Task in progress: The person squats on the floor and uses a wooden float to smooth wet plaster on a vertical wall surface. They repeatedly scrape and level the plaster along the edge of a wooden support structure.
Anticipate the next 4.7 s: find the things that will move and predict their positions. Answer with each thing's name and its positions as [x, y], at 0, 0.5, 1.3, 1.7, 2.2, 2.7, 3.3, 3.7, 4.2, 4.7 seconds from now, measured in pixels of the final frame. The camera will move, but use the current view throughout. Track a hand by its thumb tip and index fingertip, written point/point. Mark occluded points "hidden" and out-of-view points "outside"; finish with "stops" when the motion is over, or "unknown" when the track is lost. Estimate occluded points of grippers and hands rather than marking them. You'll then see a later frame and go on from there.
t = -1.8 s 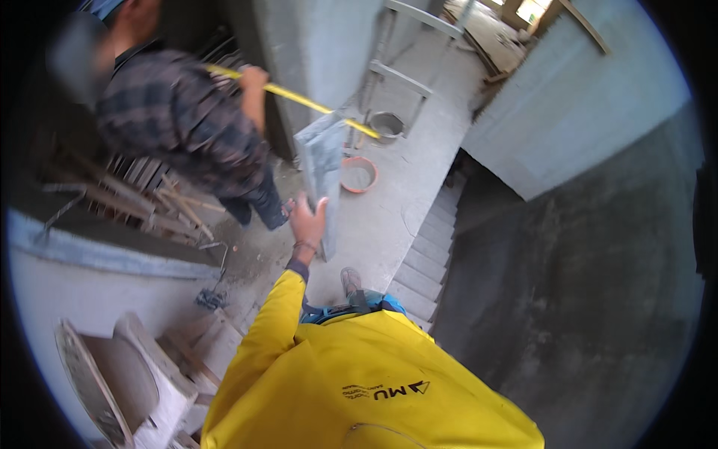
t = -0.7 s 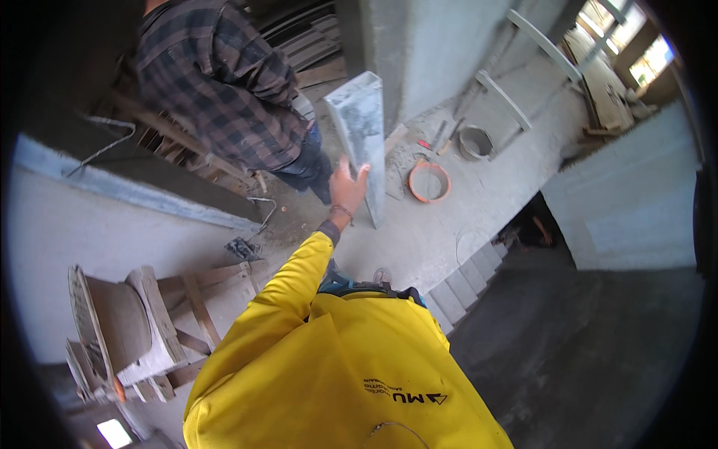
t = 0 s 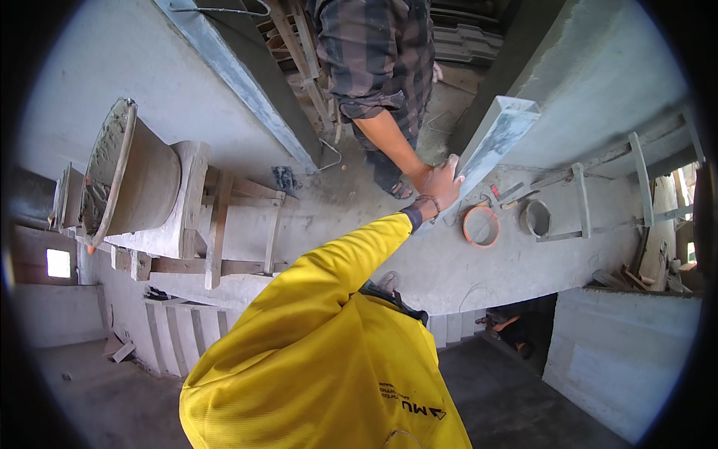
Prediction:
long aluminium straightedge: [480, 152] [485, 63] [485, 63] [485, 63] [485, 63] hidden hidden hidden hidden hidden
wooden plastering float: hidden hidden [428, 284] [364, 235] [339, 173] [338, 174] [320, 163] [315, 161] [318, 162] [313, 166]
left hand: [462, 178]/[454, 161] [383, 221]/[380, 216] [229, 234]/[213, 228] [220, 227]/[212, 231] [203, 227]/[199, 232] [219, 207]/[196, 203] [187, 220]/[174, 226] stops
right hand: [422, 333]/[422, 333] [429, 344]/[430, 343] [431, 268]/[431, 265] [366, 236]/[359, 237] [348, 171]/[339, 169] [346, 172]/[337, 171] [321, 160]/[321, 148] [316, 159]/[316, 145] stops

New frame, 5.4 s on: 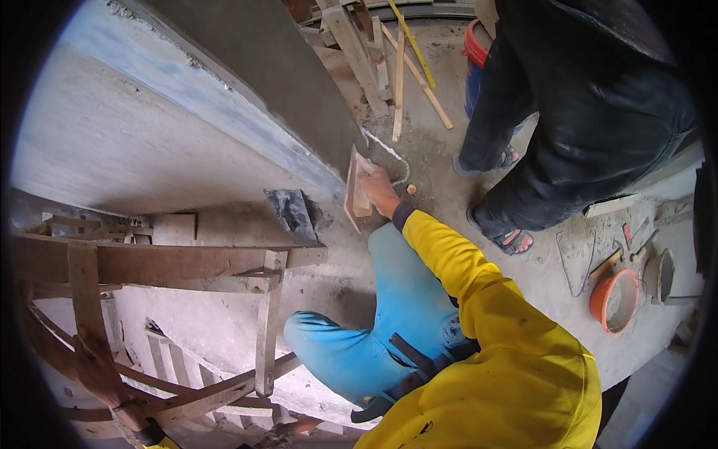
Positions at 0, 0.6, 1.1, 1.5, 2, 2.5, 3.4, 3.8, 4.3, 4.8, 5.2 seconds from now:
wooden plastering float: [356, 189] [353, 184] [359, 181] [354, 172] [361, 178] [356, 192] [340, 181] [348, 169] [346, 185] [339, 177] [343, 185]

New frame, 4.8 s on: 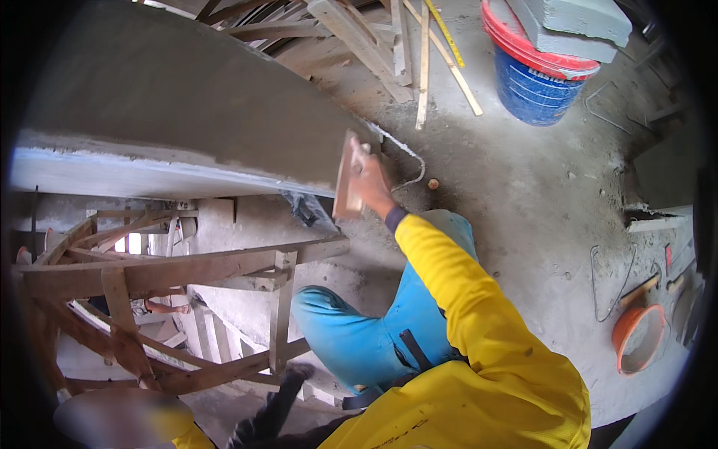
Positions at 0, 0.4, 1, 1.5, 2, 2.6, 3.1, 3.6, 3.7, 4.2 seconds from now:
wooden plastering float: [349, 176] [351, 186] [340, 209] [353, 180] [342, 213] [353, 196] [347, 207] [361, 180] [351, 180] [344, 181]
right hand: [360, 168]/[362, 138] [356, 177]/[362, 148] [354, 192]/[357, 162] [357, 174]/[362, 148] [355, 194]/[360, 167] [359, 190]/[367, 165] [360, 186]/[369, 162] [365, 169]/[372, 148] [357, 171]/[362, 146] [353, 169]/[359, 137]

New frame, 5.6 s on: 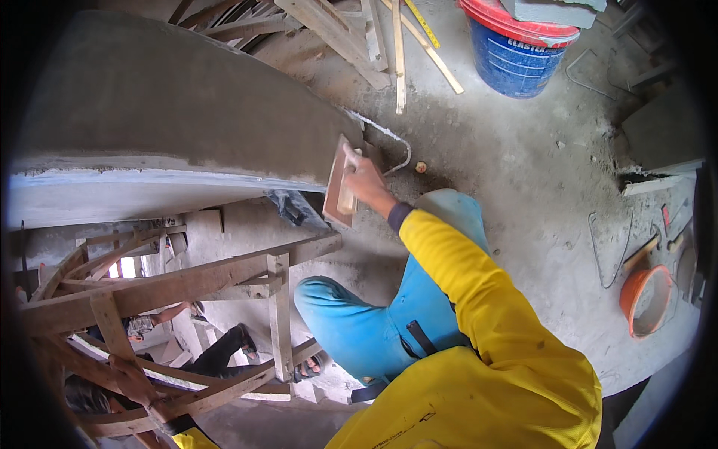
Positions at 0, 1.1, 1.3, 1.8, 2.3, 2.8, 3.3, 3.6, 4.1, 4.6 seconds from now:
wooden plastering float: [340, 182] [344, 174] [340, 156] [347, 166] [335, 158] [342, 186] [339, 204] [345, 187] [354, 172] [340, 186]
left hand: [112, 354]/[110, 353] [110, 355]/[112, 358] [110, 356]/[114, 362] [110, 356]/[114, 362] [113, 360]/[115, 366] [110, 359]/[111, 365] [111, 359]/[114, 367] [115, 365]/[113, 369] [119, 364]/[108, 361] [117, 373]/[110, 374]
right hand: [346, 164]/[345, 138] [348, 159]/[345, 134] [344, 148]/[341, 121] [351, 157]/[348, 132] [346, 143]/[342, 119] [348, 174]/[347, 147] [350, 183]/[349, 156] [355, 168]/[355, 149] [361, 155]/[363, 143] [349, 167]/[349, 137]

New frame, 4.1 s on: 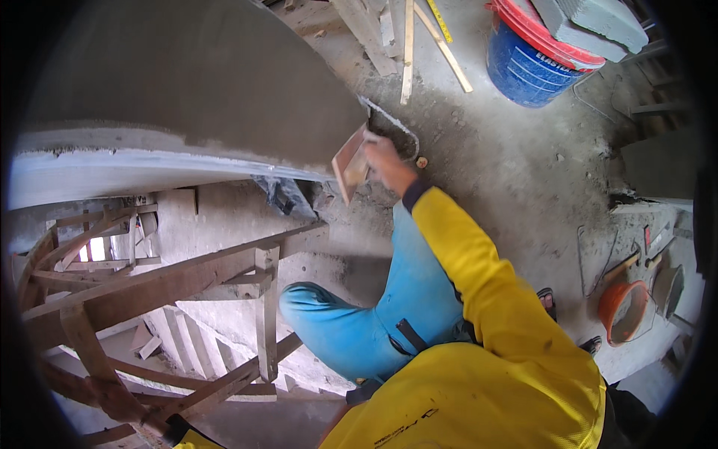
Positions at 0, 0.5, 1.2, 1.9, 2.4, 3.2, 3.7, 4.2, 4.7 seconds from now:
wooden plastering float: [351, 164] [339, 179] [341, 178] [338, 153] [318, 186] [339, 148] [342, 164] [335, 158] [355, 153]
right hand: [362, 146]/[362, 134] [351, 159]/[353, 126] [356, 151]/[357, 133] [353, 134]/[348, 128] [339, 161]/[345, 130] [344, 141]/[346, 109] [349, 146]/[348, 116] [347, 139]/[349, 116] [360, 135]/[364, 122]

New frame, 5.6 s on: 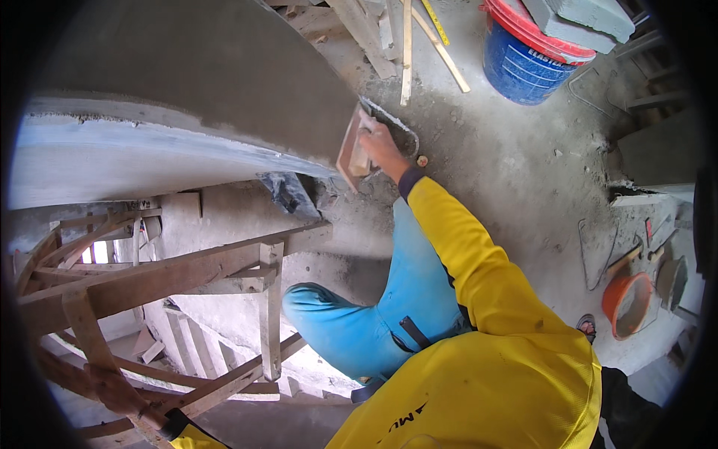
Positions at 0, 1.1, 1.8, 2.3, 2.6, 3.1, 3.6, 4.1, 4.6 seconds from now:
wooden plastering float: [353, 149] [351, 148] [343, 136] [349, 148] [331, 152] [342, 170] [329, 172] [351, 145] [341, 162]
right hand: [358, 137]/[361, 120] [351, 136]/[354, 109] [345, 123]/[354, 97] [354, 129]/[357, 116] [346, 134]/[347, 127] [351, 148]/[351, 141] [346, 158]/[346, 127] [354, 135]/[357, 111] [349, 145]/[352, 119]

